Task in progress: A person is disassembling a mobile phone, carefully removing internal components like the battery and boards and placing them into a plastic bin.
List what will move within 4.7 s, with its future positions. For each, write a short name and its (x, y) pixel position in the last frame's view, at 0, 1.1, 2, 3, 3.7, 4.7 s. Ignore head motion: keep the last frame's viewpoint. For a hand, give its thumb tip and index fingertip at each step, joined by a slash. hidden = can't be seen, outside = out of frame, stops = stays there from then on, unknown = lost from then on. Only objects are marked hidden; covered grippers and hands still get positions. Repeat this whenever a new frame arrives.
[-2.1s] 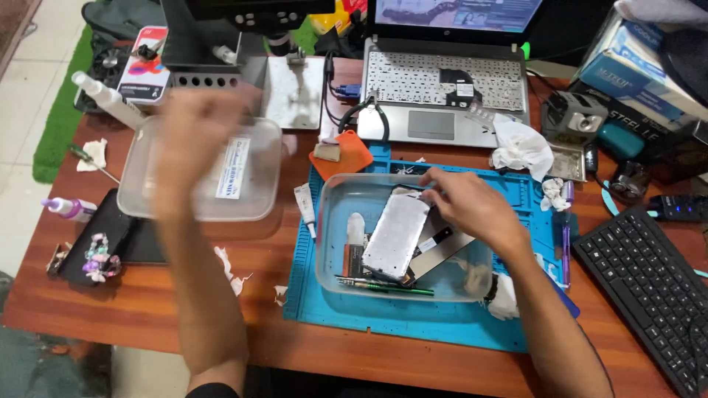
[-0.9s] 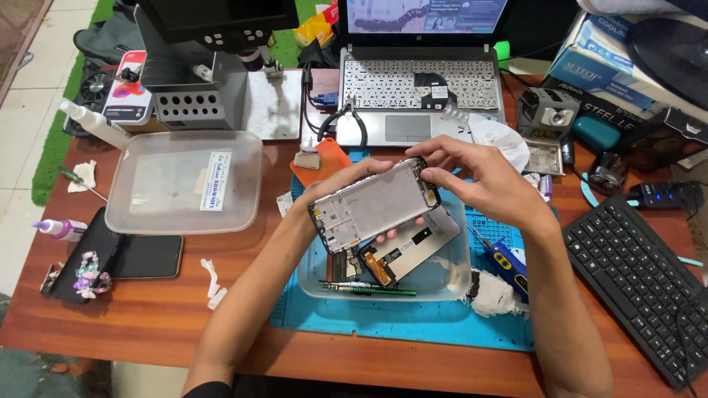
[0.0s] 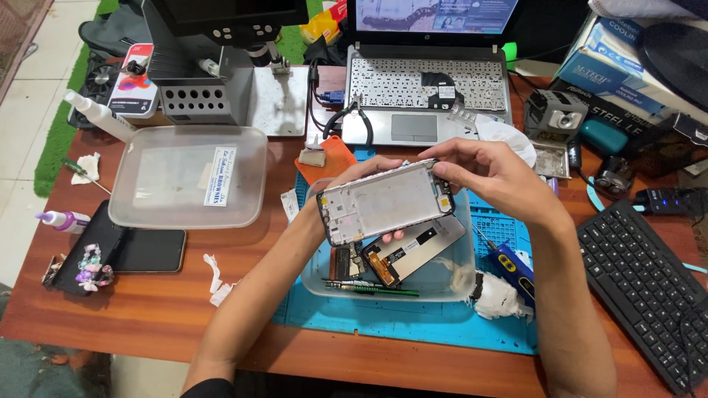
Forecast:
silver phone mid-frame: (385, 202) (355, 158) (377, 198) (375, 206) (388, 201) hidden
phone display panel with orange flex cable: (414, 248) (400, 253) (453, 181) (444, 160) (411, 188) (406, 182)
left hand: (400, 153)/(432, 204) (356, 136)/(356, 118) (394, 160)/(411, 164) (377, 129)/(412, 158) (418, 173)/(422, 141) (412, 173)/(400, 129)
right hand: (433, 167)/(418, 156) (420, 270)/(393, 219) (457, 173)/(445, 152) (482, 131)/(471, 138) (427, 151)/(428, 138) (426, 148)/(429, 135)

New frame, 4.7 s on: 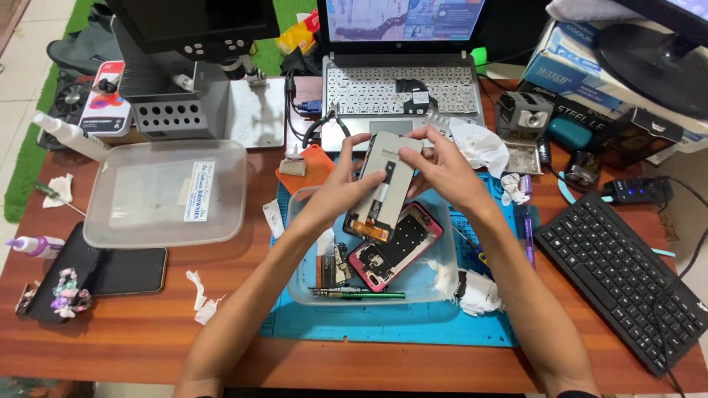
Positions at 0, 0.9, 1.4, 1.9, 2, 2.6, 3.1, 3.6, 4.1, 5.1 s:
phone display panel with orange flex cable: (383, 186) (279, 193) (158, 175) (128, 180) (126, 179) (122, 194) stops
pink phone back housing: (395, 247) (395, 247) (395, 247) (395, 247) (395, 247) (395, 247) (409, 240) (396, 226) (424, 183) (412, 185)
black phone body with white battery: hidden hidden hidden hidden hidden hidden hidden (389, 261) (402, 238) (354, 219)
left hand: (388, 177)/(375, 135) (303, 222)/(261, 171) (182, 200)/(134, 169) (150, 190)/(100, 166) (152, 188)/(98, 163) (363, 222)/(346, 218) (401, 273)/(395, 227) (390, 259)/(386, 211) (403, 262)/(383, 221) (357, 253)/(340, 222)
right hand: (401, 151)/(403, 139) (287, 170)/(297, 163) (181, 165)/(191, 154) (142, 164)/(158, 155) (145, 164)/(158, 158) (383, 212)/(381, 205) (401, 215)/(391, 215) (396, 261)/(382, 210) (430, 222)/(434, 168) (420, 220)/(420, 166)

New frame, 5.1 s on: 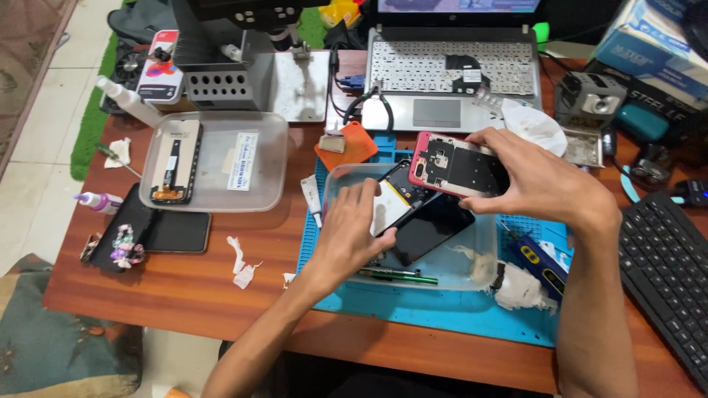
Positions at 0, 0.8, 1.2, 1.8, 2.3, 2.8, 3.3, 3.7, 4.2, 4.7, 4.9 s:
pink phone back housing: (459, 167) (226, 135) (236, 151) (392, 170) (437, 182) (442, 179) (426, 181) (412, 206) (399, 202) (420, 209) (420, 209)
black phone body with white battery: (393, 199) (188, 159) (171, 150) (177, 162) stops
black phone screen: (431, 230) (431, 230) (431, 230) (431, 230) (431, 230) (409, 235) (350, 222) (347, 220) (306, 185) (243, 147) (240, 145)
left hand: (392, 233)/(378, 201) (214, 179)/(179, 168) (192, 162)/(141, 141) (336, 209)/(316, 198) (435, 254)/(430, 215) (399, 262)/(412, 222) (350, 249)/(356, 206) (344, 232)/(348, 197) (314, 204)/(289, 173) (256, 166)/(226, 146) (254, 161)/(225, 145)
right hand: (463, 205)/(468, 148) (251, 171)/(256, 120) (253, 182)/(262, 139) (400, 204)/(402, 154) (440, 214)/(445, 169) (441, 209)/(446, 165) (426, 213)/(431, 168) (413, 243)/(426, 192) (402, 229)/(416, 189) (253, 134)/(263, 125) (251, 126)/(258, 122)

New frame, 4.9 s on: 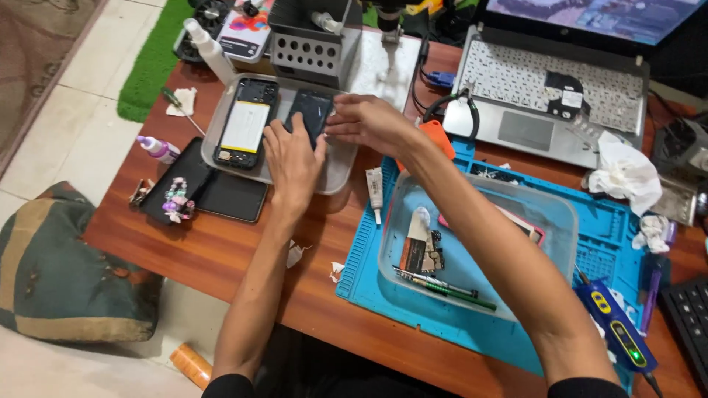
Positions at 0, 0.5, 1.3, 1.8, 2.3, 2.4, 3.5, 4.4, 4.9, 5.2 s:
black phone screen: (308, 119) (299, 131) stops
black-handled cutting pliers: (456, 105) (456, 105) (456, 105) (456, 105) (453, 103) (463, 101) outside outside stops
flat orange case: (434, 138) (434, 138) (431, 147) (429, 148) (431, 148) (434, 147) (444, 149) (436, 149) (442, 140) (468, 135)
small beige brush: (406, 139) (406, 139) (413, 141) (411, 142) (411, 141) (412, 140) (419, 140) (416, 141) (422, 131) (454, 127)
left hand: (322, 140)/(297, 116) (413, 170)/(412, 155) (414, 167)/(420, 124) (395, 171)/(431, 128) (402, 171)/(433, 123) (406, 172)/(440, 121) (416, 171)/(452, 120) (411, 174)/(442, 113) (415, 164)/(442, 104) (444, 156)/(474, 108)
right hand: (336, 104)/(337, 99) (477, 232)/(481, 201) (481, 260)/(496, 209) (493, 196)/(498, 203) (462, 117)/(470, 126) (473, 119)/(481, 130) outside (537, 196)/(536, 187) (520, 167)/(515, 168) (525, 174)/(517, 172)

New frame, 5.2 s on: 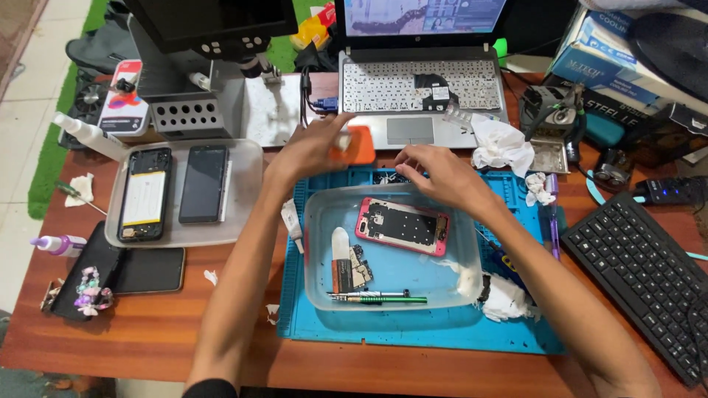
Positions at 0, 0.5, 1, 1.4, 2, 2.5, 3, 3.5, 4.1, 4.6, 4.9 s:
flat orange case: (353, 146) (383, 129) (375, 130) (372, 128) (383, 140) (384, 154) (424, 131) (522, 69) (493, 112) stops
small beige brush: (343, 142) (347, 130) (351, 117) (332, 123) (331, 134) (322, 137) (350, 142) (426, 123) (467, 125) (467, 133) (467, 133)
large crumpled white tissue: (501, 146) (501, 146) (501, 146) (501, 146) (501, 146) (501, 146) (501, 146) (537, 146) (525, 151) (516, 155) (511, 157)
left hand: (343, 169)/(355, 120) (370, 151)/(387, 124) (369, 134)/(370, 104) (345, 136)/(348, 102) (348, 145)/(350, 116) (337, 150)/(337, 120) (365, 157)/(371, 128) (439, 140)/(448, 117) (485, 147)/(483, 113) (381, 144)/(375, 130) (312, 236)/(302, 210)
right hand: (402, 168)/(398, 167) (417, 176)/(415, 173) (382, 154)/(382, 104) (374, 154)/(380, 106) (392, 165)/(392, 136) (403, 173)/(384, 150) (434, 162)/(436, 127) (530, 95)/(538, 87) (484, 122)/(514, 120) (472, 146)/(495, 136) (465, 228)/(471, 228)

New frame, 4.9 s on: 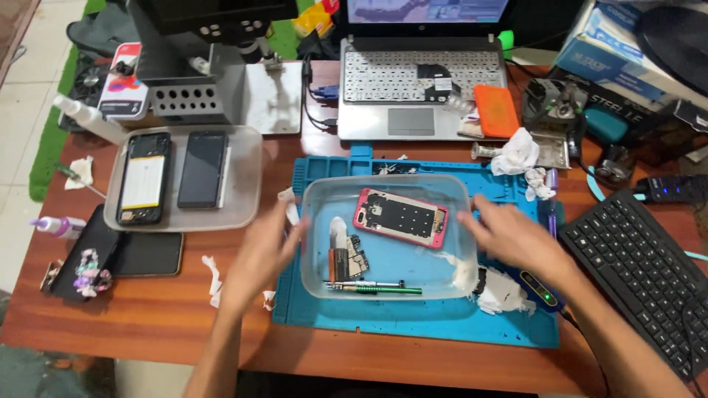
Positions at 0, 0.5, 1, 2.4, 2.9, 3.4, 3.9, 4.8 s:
pink phone back housing: (400, 218) (400, 218) (400, 218) (335, 123) (331, 114) (389, 191) (381, 213) (396, 256)
clear plastic bin: (388, 237) (368, 184) (335, 139) (322, 130) (315, 129) (320, 129) stops
left hand: (308, 225)/(299, 199) (284, 202)/(281, 171) (253, 161)/(256, 144) (256, 139)/(258, 129) (265, 139)/(271, 132) (334, 174)/(360, 191) (379, 205)/(379, 203) (281, 126)/(283, 131)
right hand: (461, 221)/(468, 222) (432, 185)/(440, 178) (395, 132)/(406, 140) (345, 154)/(361, 107) (335, 153)/(351, 103) (383, 219)/(397, 179) (403, 212)/(393, 212) (386, 226)/(381, 222)

